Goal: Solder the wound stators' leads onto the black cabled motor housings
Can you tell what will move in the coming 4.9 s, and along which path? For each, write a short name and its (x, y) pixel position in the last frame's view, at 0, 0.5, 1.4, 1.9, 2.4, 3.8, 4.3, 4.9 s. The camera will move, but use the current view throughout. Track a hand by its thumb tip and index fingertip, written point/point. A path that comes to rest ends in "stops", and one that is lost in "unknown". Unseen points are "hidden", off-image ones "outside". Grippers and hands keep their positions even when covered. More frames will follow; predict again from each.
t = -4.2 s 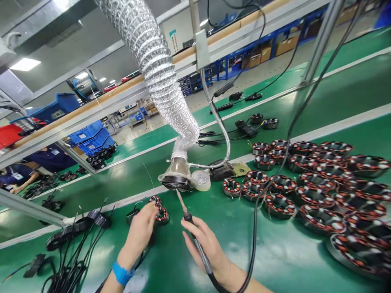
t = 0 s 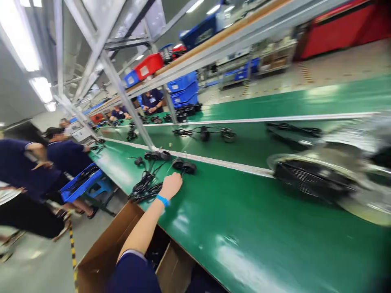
soldering iron: hidden hidden (347, 267) (325, 252) (304, 236) (314, 233) (317, 239) (305, 223)
black cabled motor housing: (189, 168) (239, 223) (243, 226) (243, 226) (243, 226) (243, 226) (244, 220) (240, 201)
black cabled motor housing: (178, 166) (227, 238) (229, 242) stops
copper-wound stator: hidden hidden (320, 237) (307, 234) (286, 220) (293, 217) (293, 220) (291, 216)
thin solder wire: hidden (199, 168) (245, 168) (258, 182) (242, 177) (261, 179) (286, 202) (257, 166)
left hand: (180, 179)/(178, 180) (206, 212)/(210, 208) (264, 206)/(257, 209) (297, 235)/(285, 235) (279, 218)/(260, 213) (285, 216)/(271, 220) (279, 254)/(269, 249) (260, 197)/(257, 200)

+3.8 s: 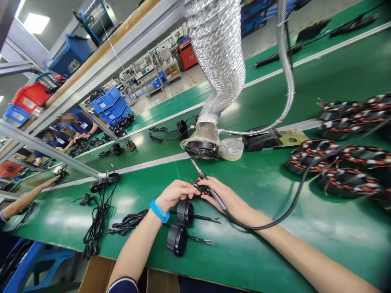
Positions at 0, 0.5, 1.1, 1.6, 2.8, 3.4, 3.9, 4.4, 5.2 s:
soldering iron: (213, 192) (215, 195) (205, 189) (201, 189) (211, 188) (206, 193) hidden hidden (232, 192)
black cabled motor housing: (185, 213) (183, 208) (174, 194) (179, 194) (184, 208) (181, 211) (179, 212) (178, 214) (182, 207)
thin solder wire: (177, 169) (196, 178) (171, 161) (179, 168) (183, 170) (174, 169) (172, 171) (170, 174) (171, 166)
left hand: (198, 189)/(196, 196) (208, 220)/(203, 220) (182, 183)/(184, 186) (187, 188)/(190, 184) (195, 190)/(193, 194) (192, 190)/(189, 190) unknown
right hand: (204, 194)/(196, 185) (204, 195)/(198, 186) (195, 189)/(190, 178) (193, 186)/(187, 177) (194, 188)/(195, 178) (190, 192)/(193, 181) unknown

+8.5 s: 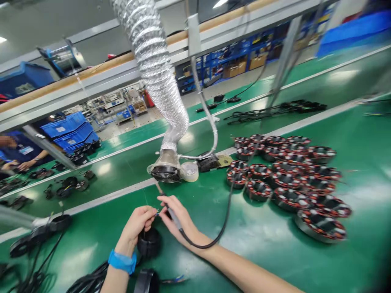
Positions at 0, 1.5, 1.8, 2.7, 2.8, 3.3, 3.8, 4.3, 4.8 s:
soldering iron: (172, 214) (195, 216) (197, 210) (169, 216) (169, 216) (168, 222) (175, 220) (177, 219) (183, 222)
black cabled motor housing: (148, 243) (147, 244) (147, 244) (147, 247) (148, 246) (147, 250) stops
left hand: (161, 208)/(155, 216) (159, 212)/(154, 221) (159, 211)/(156, 220) (159, 211)/(157, 219) (159, 214)/(157, 219) (160, 218)/(157, 222) (159, 218)/(155, 223) (161, 218)/(157, 224) (161, 219)/(156, 226)
right hand: (165, 211)/(158, 199) (175, 208)/(170, 214) (178, 202)/(174, 209) (162, 213)/(154, 201) (162, 213)/(152, 202) (161, 217)/(152, 206) (165, 217)/(159, 205) (164, 221)/(164, 203) (168, 215)/(166, 204)

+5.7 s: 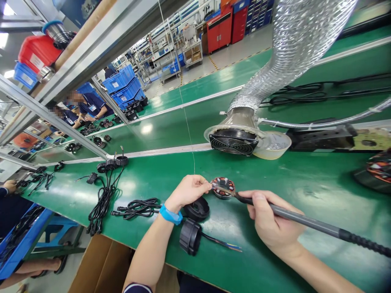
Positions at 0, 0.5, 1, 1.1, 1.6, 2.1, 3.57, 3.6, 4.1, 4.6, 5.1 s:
soldering iron: (287, 214) (254, 201) (233, 193) (232, 191) (233, 192) (234, 196) (232, 194) (232, 194) (234, 195) (388, 222) outside
black cabled motor housing: (196, 209) (196, 209) (196, 209) (194, 206) (186, 202) (185, 200) (186, 197) (186, 197) (181, 189) (172, 176) (164, 164)
copper-wound stator: (223, 187) (223, 187) (220, 187) (220, 186) (220, 187) (218, 187) (215, 186) (214, 186) (211, 183) (180, 158) (180, 158)
thin solder wire: (194, 161) (194, 162) (192, 161) (193, 159) (187, 158) (187, 157) (188, 156) (188, 156) (183, 154) stops
left hand: (215, 186)/(208, 192) (215, 186)/(208, 191) (215, 185)/(206, 190) (213, 184)/(204, 190) (205, 196)/(195, 195) (218, 191)/(203, 193) (215, 180)/(210, 188) (216, 179)/(210, 187) (206, 173)/(201, 176) unknown

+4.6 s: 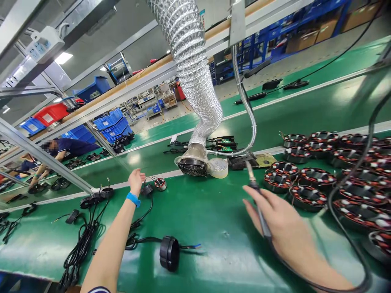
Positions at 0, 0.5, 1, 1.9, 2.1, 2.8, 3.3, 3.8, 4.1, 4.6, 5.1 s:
soldering iron: (259, 208) (271, 189) (230, 215) (190, 209) (191, 207) (195, 206) (196, 208) (195, 209) (196, 207) (197, 207) (199, 205)
black cabled motor housing: (154, 202) (147, 191) stops
black cabled motor housing: (169, 253) (169, 253) (169, 253) (169, 253) (169, 253) (169, 253) (169, 253) (169, 253) (169, 253) (169, 253) (168, 240)
copper-wound stator: (277, 181) (273, 181) (222, 210) (181, 208) (181, 208) (182, 207) (183, 205) (182, 206) (184, 205) stops
thin solder wire: (160, 179) (160, 179) (150, 194) (154, 180) (159, 177) (158, 187) (158, 172) (154, 173) (159, 171) (157, 170) (180, 188)
right hand: (247, 203)/(242, 187) (263, 189)/(260, 175) (224, 211)/(215, 200) (186, 214)/(178, 201) (183, 213)/(178, 200) (185, 211)/(182, 198) (186, 211)/(182, 199) (185, 212)/(182, 198) (186, 210)/(182, 199) (185, 209)/(183, 199) (187, 209)/(185, 196)

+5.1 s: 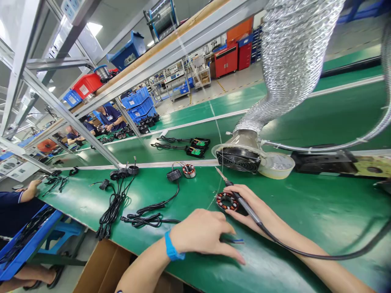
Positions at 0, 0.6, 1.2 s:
black cabled motor housing: (200, 232) (201, 219) (202, 228)
thin solder wire: (220, 181) (201, 172) (200, 175)
left hand: (243, 250)/(233, 242) (217, 201)/(217, 204) (225, 212)/(220, 212)
right hand: (227, 206)/(225, 192) (225, 207)/(225, 190) (222, 199)/(224, 187)

